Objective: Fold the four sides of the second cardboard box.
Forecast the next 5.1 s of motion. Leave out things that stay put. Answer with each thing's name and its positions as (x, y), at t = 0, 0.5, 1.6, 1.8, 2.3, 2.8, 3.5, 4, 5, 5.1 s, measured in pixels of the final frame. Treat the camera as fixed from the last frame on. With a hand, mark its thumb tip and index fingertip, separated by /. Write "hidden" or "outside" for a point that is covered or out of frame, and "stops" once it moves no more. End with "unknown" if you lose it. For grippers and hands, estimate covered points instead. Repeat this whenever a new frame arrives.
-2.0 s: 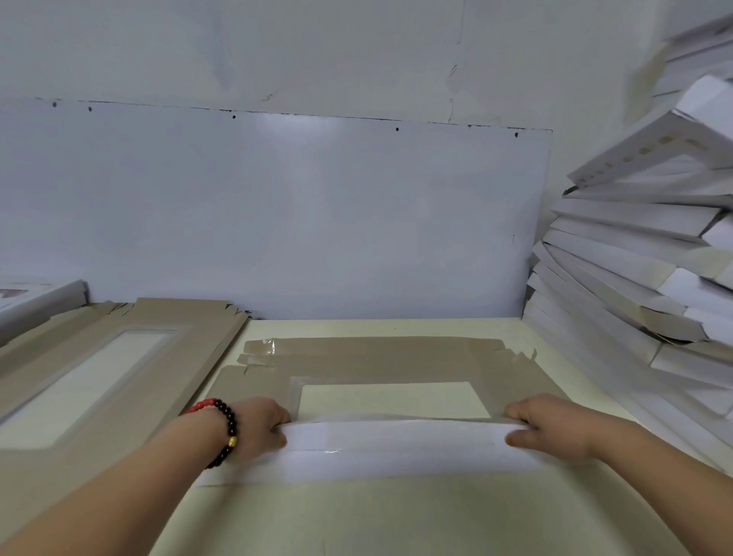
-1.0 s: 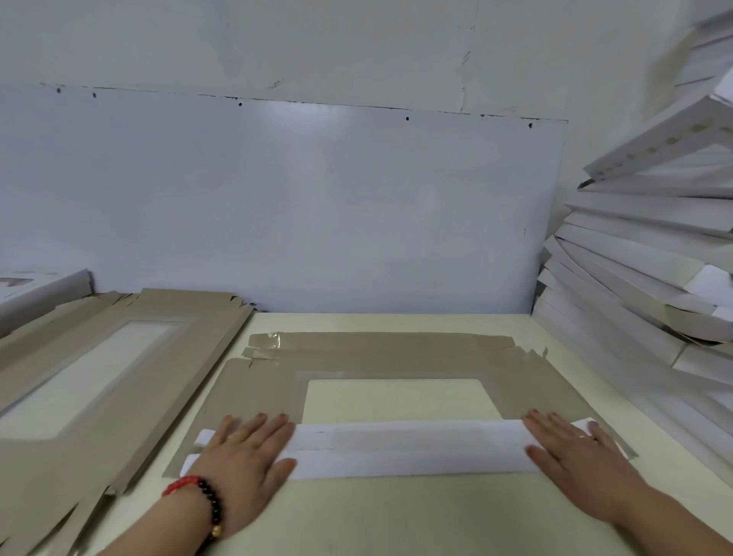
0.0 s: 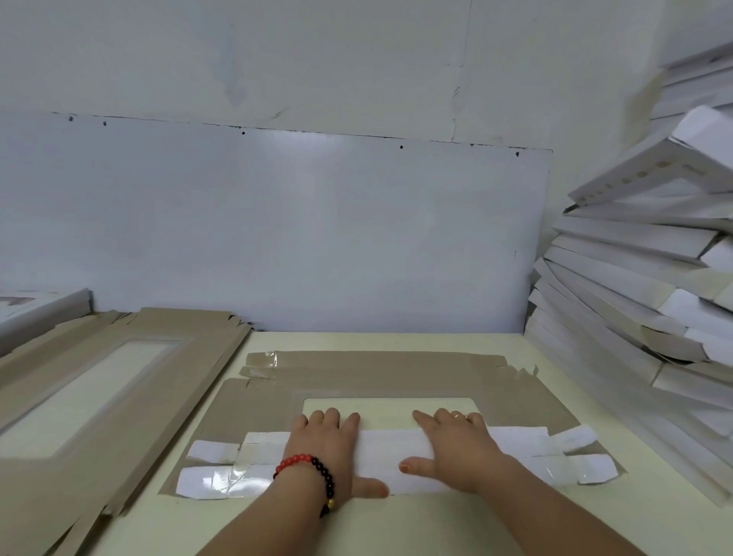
left hand: (388, 489)/(355, 417) (349, 482)/(353, 476) (345, 473)/(315, 478) (372, 468)/(358, 448) (309, 473)/(306, 430) (233, 455)/(243, 429) (326, 487)/(340, 472) (362, 485)/(358, 473) (339, 459)/(335, 421) (315, 456)/(311, 419)
right hand: (400, 460)/(415, 407) (428, 529)/(441, 501) (414, 475)/(442, 460) (370, 453)/(386, 432) (452, 473)/(446, 431) (556, 468)/(536, 456) (492, 471)/(474, 454) (459, 529)/(461, 507) (392, 478)/(396, 422) (425, 463)/(432, 418)

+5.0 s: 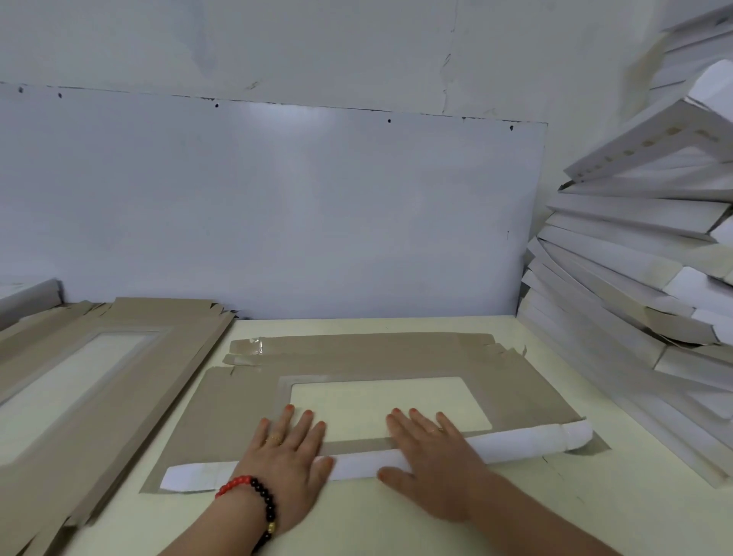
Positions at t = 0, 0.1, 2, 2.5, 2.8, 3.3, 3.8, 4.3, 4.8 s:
brown and white cardboard box blank with window: (383, 408) (382, 408) hidden (387, 422) (357, 419) (382, 417) (378, 420) (389, 429) (388, 422)
left hand: (327, 453)/(322, 413) (301, 451)/(297, 411) unknown
right hand: (382, 473)/(387, 412) (417, 455)/(424, 407) unknown

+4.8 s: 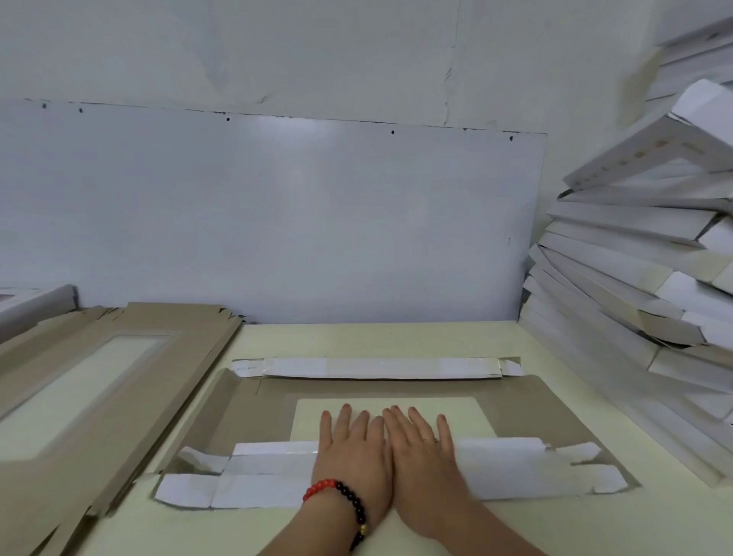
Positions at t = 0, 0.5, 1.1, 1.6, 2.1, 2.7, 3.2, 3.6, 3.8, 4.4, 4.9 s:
brown and white cardboard box blank with window: (392, 422) (389, 422) (390, 422) (394, 417) (388, 414) (386, 413) (385, 408) (385, 407) (385, 408) (386, 417) (384, 421)
left hand: (383, 444)/(378, 407) (281, 440)/(282, 412) (345, 501)/(321, 420) (322, 473)/(316, 429) (329, 478)/(325, 472) (383, 466)/(367, 465) (366, 460)/(366, 437) (269, 452)/(285, 424) (256, 468)/(278, 455) (346, 468)/(357, 460) (365, 449)/(361, 414)
right hand: (385, 466)/(384, 417) (507, 439)/(498, 410) (460, 473)/(461, 417) (473, 414)/(471, 424) (465, 464)/(468, 465) (416, 514)/(436, 491) (403, 465)/(396, 433) (531, 448)/(519, 416) (561, 488)/(535, 445) (441, 505)/(433, 490) (391, 456)/(394, 415)

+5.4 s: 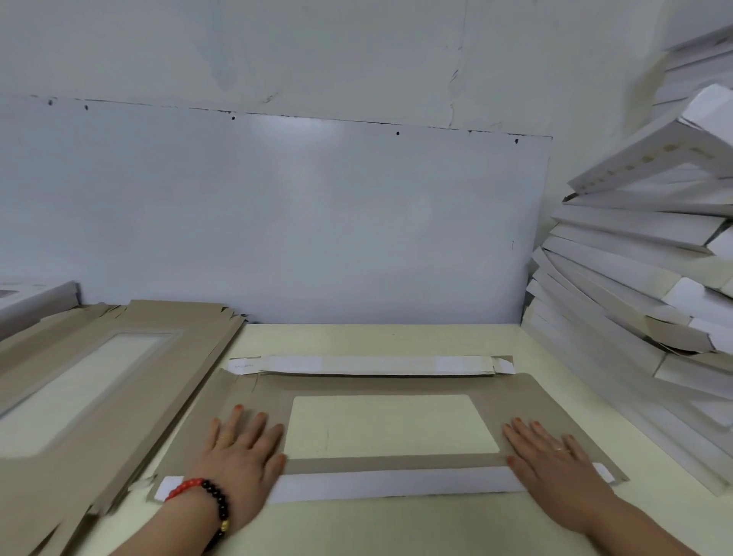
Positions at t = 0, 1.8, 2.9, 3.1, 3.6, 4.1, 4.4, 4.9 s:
brown and white cardboard box blank with window: (387, 424) (397, 399) (394, 400) (393, 400) (392, 397) stops
left hand: (280, 447)/(279, 413) (346, 472)/(365, 461) (356, 534)/(380, 498) (342, 519)/(347, 510) (364, 458)/(350, 406) (382, 478)/(361, 431) (354, 468)/(338, 425) (349, 457)/(329, 406)
right hand: (512, 451)/(504, 416) (486, 488)/(480, 524) (515, 548)/(488, 524) (514, 507)/(505, 516) (452, 462)/(460, 421) (411, 473)/(407, 429) (456, 455)/(456, 418) (463, 445)/(470, 408)

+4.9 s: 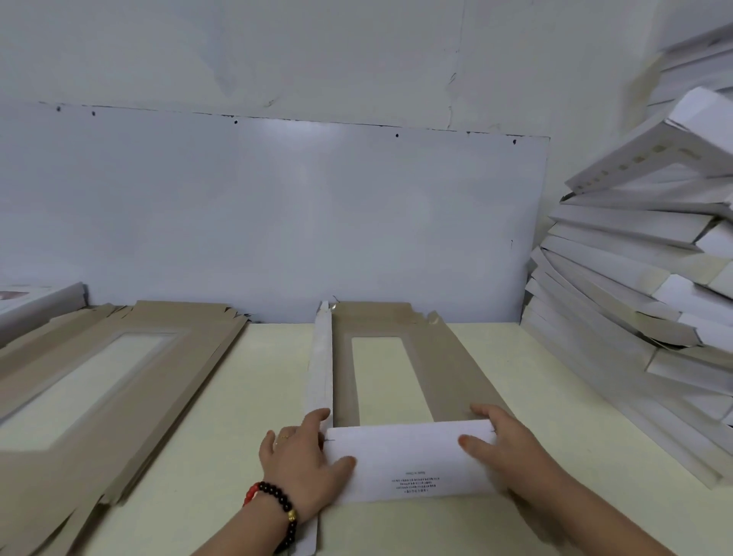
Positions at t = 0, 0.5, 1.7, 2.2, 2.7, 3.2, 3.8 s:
left hand: (350, 450)/(330, 401) outside/(346, 549) (387, 475)/(384, 433) (363, 480)/(355, 432) (378, 536)/(363, 498) (389, 468)/(382, 438) (382, 471)/(364, 429)
right hand: (461, 439)/(468, 403) (487, 509)/(482, 551) (391, 534)/(393, 481) (463, 487)/(458, 448) (456, 554)/(459, 526) (395, 452)/(386, 430) (449, 453)/(459, 415)

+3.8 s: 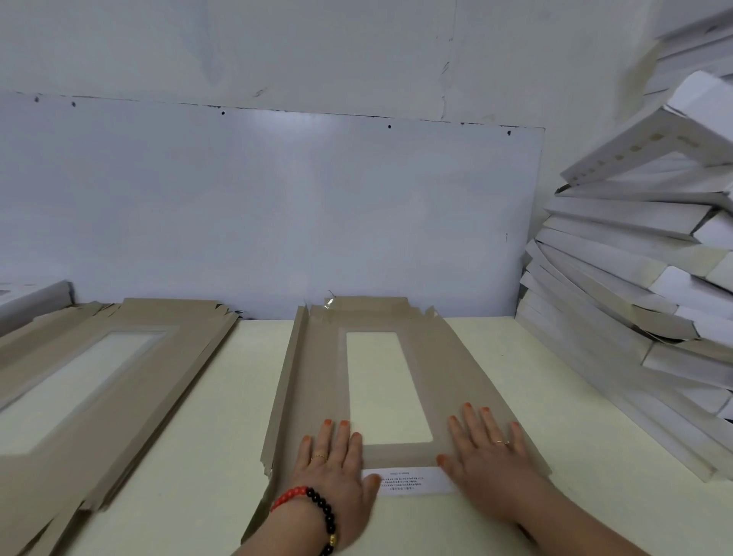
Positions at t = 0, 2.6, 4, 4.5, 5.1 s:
brown and white cardboard box blank with window: (383, 386) (395, 400) (383, 401) stops
left hand: (374, 470)/(357, 427) (341, 507)/(370, 500) (370, 461)/(355, 450) (370, 464)/(357, 421) (351, 453)/(341, 453)
right hand: (443, 450)/(453, 411) (655, 458)/(675, 532) (441, 443)/(453, 405) (406, 471)/(415, 462) (465, 438)/(471, 416)

